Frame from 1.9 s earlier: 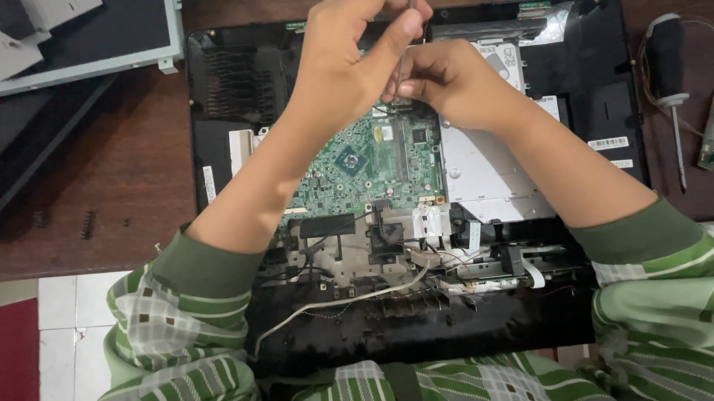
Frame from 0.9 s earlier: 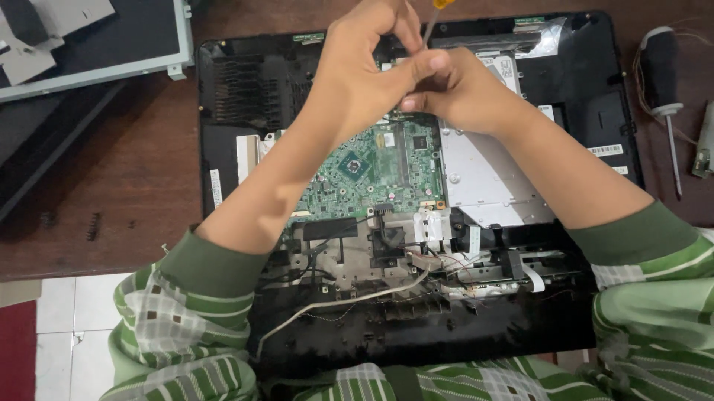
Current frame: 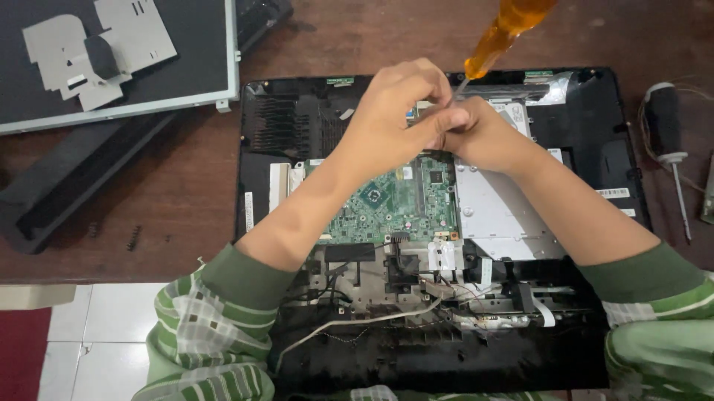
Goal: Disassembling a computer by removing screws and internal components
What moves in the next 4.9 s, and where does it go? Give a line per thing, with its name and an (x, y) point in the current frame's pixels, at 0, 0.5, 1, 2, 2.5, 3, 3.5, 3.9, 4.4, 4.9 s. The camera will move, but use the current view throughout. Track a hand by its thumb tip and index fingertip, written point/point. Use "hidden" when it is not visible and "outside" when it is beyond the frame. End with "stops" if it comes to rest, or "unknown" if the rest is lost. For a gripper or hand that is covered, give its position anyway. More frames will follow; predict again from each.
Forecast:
long screwdriver with orange handle: (469, 77) (461, 67) (456, 57) (453, 55) (459, 68) (459, 63) (457, 71) (463, 48) (487, 38) (521, 28)
left hand: (467, 112)/(439, 114) (457, 100)/(434, 110) (450, 88)/(451, 93) (446, 98)/(455, 96) (453, 103)/(433, 106) (448, 99)/(434, 110) (455, 107)/(431, 116) (416, 90)/(421, 111) (413, 142)/(414, 128) (415, 134)/(416, 125)
right hand: (422, 139)/(421, 144) (419, 144)/(422, 138) (424, 145)/(419, 141) (421, 128)/(422, 143) (420, 147)/(417, 136) (415, 151)/(412, 132) (421, 149)/(426, 145) (415, 142)/(424, 139) (418, 140)/(425, 139) (439, 107)/(441, 114)

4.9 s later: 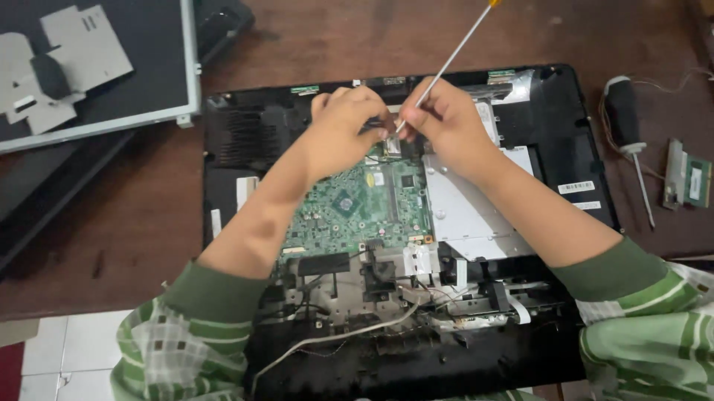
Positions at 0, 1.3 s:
long screwdriver with orange handle: (474, 27) (492, 31)
left hand: (383, 136)/(383, 127) (445, 115)/(429, 115)
right hand: (402, 108)/(404, 115) (413, 93)/(421, 95)

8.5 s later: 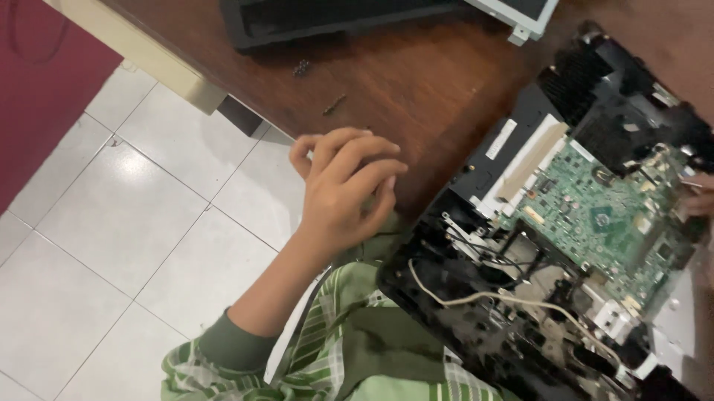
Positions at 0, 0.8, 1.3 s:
left hand: (383, 167)/(399, 172) (688, 221)/(681, 194) (647, 220)/(670, 196)
right hand: (709, 213)/(689, 205) outside outside

